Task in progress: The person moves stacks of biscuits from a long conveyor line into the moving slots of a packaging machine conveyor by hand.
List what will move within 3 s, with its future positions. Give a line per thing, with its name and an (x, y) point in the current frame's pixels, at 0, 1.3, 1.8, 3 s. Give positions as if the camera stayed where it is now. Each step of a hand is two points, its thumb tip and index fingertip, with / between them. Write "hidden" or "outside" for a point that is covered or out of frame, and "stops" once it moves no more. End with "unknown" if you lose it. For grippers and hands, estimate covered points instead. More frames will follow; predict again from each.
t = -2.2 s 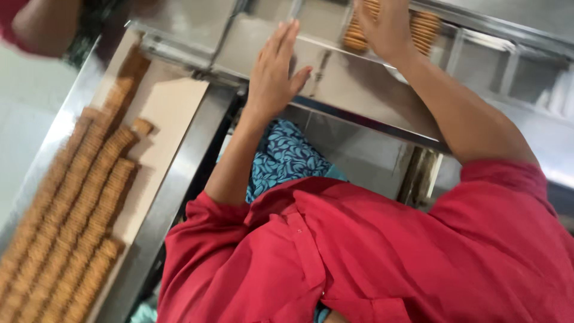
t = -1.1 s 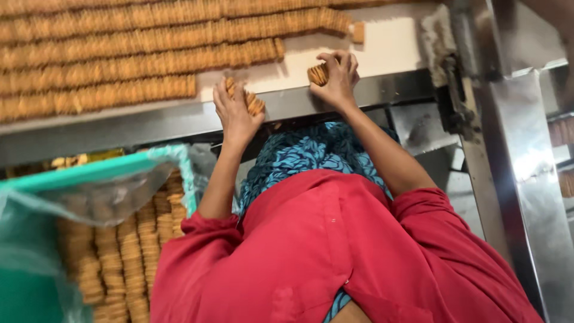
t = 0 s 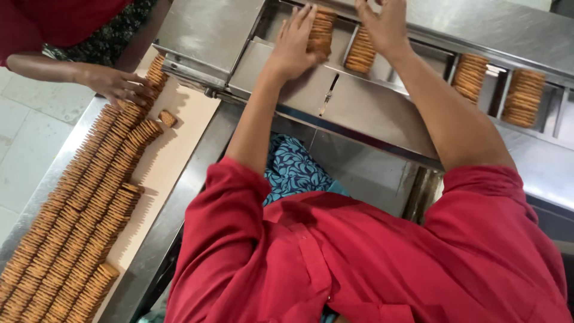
stack of biscuits: (124, 202) (100, 235) (157, 200) hidden
stack of biscuits: (143, 135) (156, 153) (269, 118) hidden
left hand: (324, 60)/(315, 4) (163, 206)/(122, 208) (187, 184)/(143, 180) (174, 192)/(132, 194)
right hand: (360, 2)/outside (167, 163)/(151, 140) (276, 147)/(264, 102) (239, 178)/(229, 170)

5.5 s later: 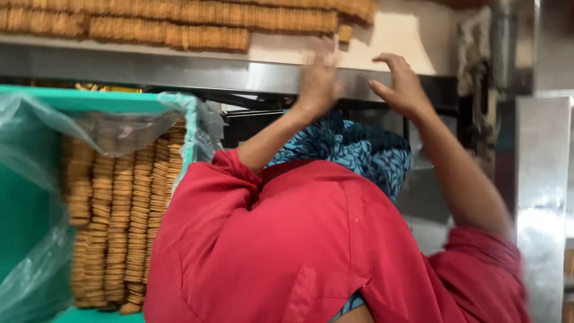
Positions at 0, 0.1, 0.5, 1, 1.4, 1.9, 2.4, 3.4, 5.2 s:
stack of biscuits: (229, 39) (229, 39) (232, 39) (245, 52) (242, 58) (407, 116) outside hidden hidden
stack of biscuits: (316, 22) (316, 22) (305, 16) (288, 15) (320, 50) outside outside hidden hidden
stack of biscuits: hidden hidden hidden hidden hidden hidden (318, 78) (280, 56) hidden
stack of biscuits: hidden hidden hidden hidden hidden hidden (409, 64) (340, 32) hidden
left hand: (341, 83)/(333, 50) (291, 46)/(257, 20) (253, 60)/(222, 17) (262, 72)/(240, 24) (259, 81)/(240, 34) (401, 136)/(409, 78) (558, 224)/outside (301, 75)/(274, 33) (277, 75)/(241, 43)
right hand: (373, 84)/(380, 60) (342, 62)/(355, 34) (296, 32)/(309, 7) (277, 27)/(291, 2) (311, 55)/(320, 47) (560, 202)/outside outside (337, 55)/(352, 19) (358, 88)/(379, 61)

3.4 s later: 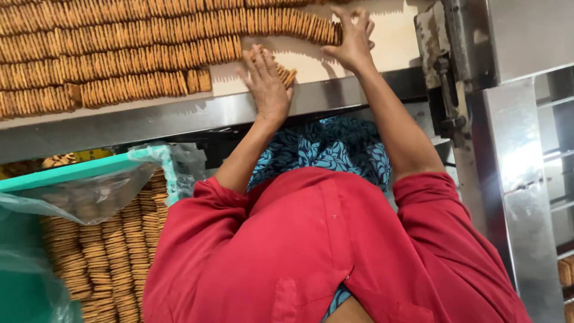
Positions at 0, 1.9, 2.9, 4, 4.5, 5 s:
stack of biscuits: hidden (216, 85) (259, 114) outside hidden hidden
stack of biscuits: hidden (339, 44) (366, 110) outside hidden hidden
left hand: (295, 82)/(262, 47) (273, 88)/(231, 64) (273, 128)/(260, 93) (552, 257)/outside (360, 202)/(380, 190) (203, 88)/(164, 68)
right hand: (325, 53)/(333, 15) (356, 83)/(372, 53) (354, 128)/(368, 100) (461, 275)/(459, 259) (408, 225)/(408, 214) (261, 88)/(258, 61)

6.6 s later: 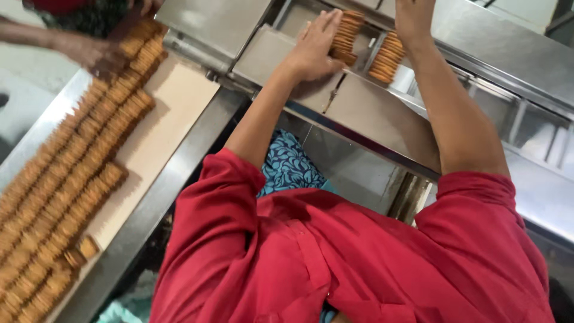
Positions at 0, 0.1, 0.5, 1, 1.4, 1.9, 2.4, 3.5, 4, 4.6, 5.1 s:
stack of biscuits: hidden hidden (120, 114) (118, 128) (155, 144) (350, 65) hidden hidden hidden hidden hidden
stack of biscuits: hidden hidden hidden hidden hidden hidden (57, 257) (127, 215) (265, 70) (343, 72) hidden
stack of biscuits: hidden hidden hidden hidden hidden hidden (120, 161) (224, 121) (389, 68) (389, 68) hidden
left hand: (342, 67)/(339, 10) (320, 86)/(312, 40) (129, 179)/(124, 163) (61, 265)/(54, 257) (91, 222)/(34, 232) (83, 214)/(43, 221) (97, 230)/(42, 258) (162, 206)/(105, 202) (283, 88)/(251, 33) (155, 150)/(99, 154) (143, 190)/(91, 191)

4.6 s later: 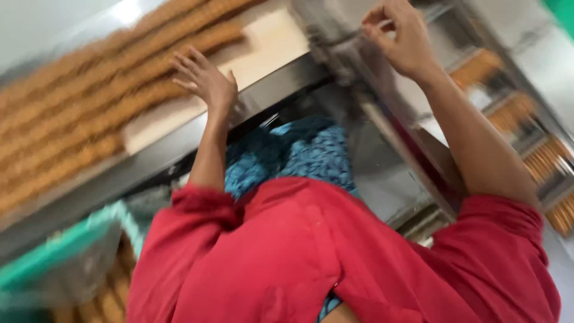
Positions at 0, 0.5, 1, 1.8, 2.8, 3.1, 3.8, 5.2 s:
stack of biscuits: hidden (137, 90) (163, 92) (517, 88) outside outside hidden hidden
stack of biscuits: hidden (231, 33) (238, 61) (498, 102) outside outside hidden hidden
stack of biscuits: hidden hidden hidden hidden hidden hidden (128, 136) (467, 124)
stack of biscuits: hidden hidden hidden hidden (258, 58) (258, 58) (199, 55) (509, 150)
left hand: (237, 68)/(192, 46) (205, 101)/(163, 80) (219, 111)/(196, 84) (457, 101)/(499, 41) (350, 126)/(360, 101) (338, 133)/(349, 118) (151, 132)/(100, 134) (449, 145)/(483, 86)
right hand: (369, 36)/(369, 30) (239, 50)/(227, 22) (238, 75)/(230, 52) (527, 112)/(538, 92) outside unknown

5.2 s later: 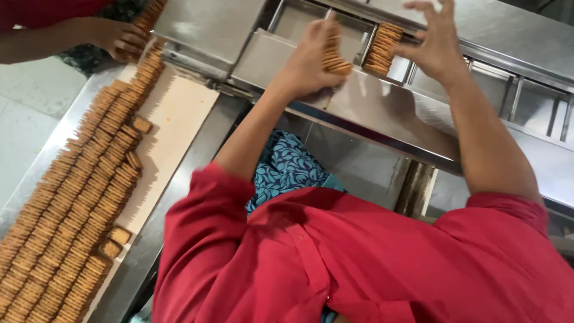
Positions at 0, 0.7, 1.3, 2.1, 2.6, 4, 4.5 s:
stack of biscuits: hidden hidden (64, 210) (217, 92) (314, 60) hidden hidden
stack of biscuits: hidden hidden (64, 266) (105, 261) (111, 241) (146, 205) (307, 60)
stack of biscuits: hidden hidden hidden hidden hidden (280, 69) (344, 61)
left hand: (337, 76)/(321, 14) (162, 183)/(148, 178) (89, 249)/(78, 250) (109, 251)/(81, 273) (123, 236)/(91, 241) (174, 200)/(123, 195) (301, 86)/(299, 35)
right hand: (392, 51)/(406, 10) (207, 141)/(198, 134) (103, 207)/(79, 187) (233, 105)/(224, 75) (197, 101)/(188, 82) (278, 95)/(271, 60) outside/(369, 1)

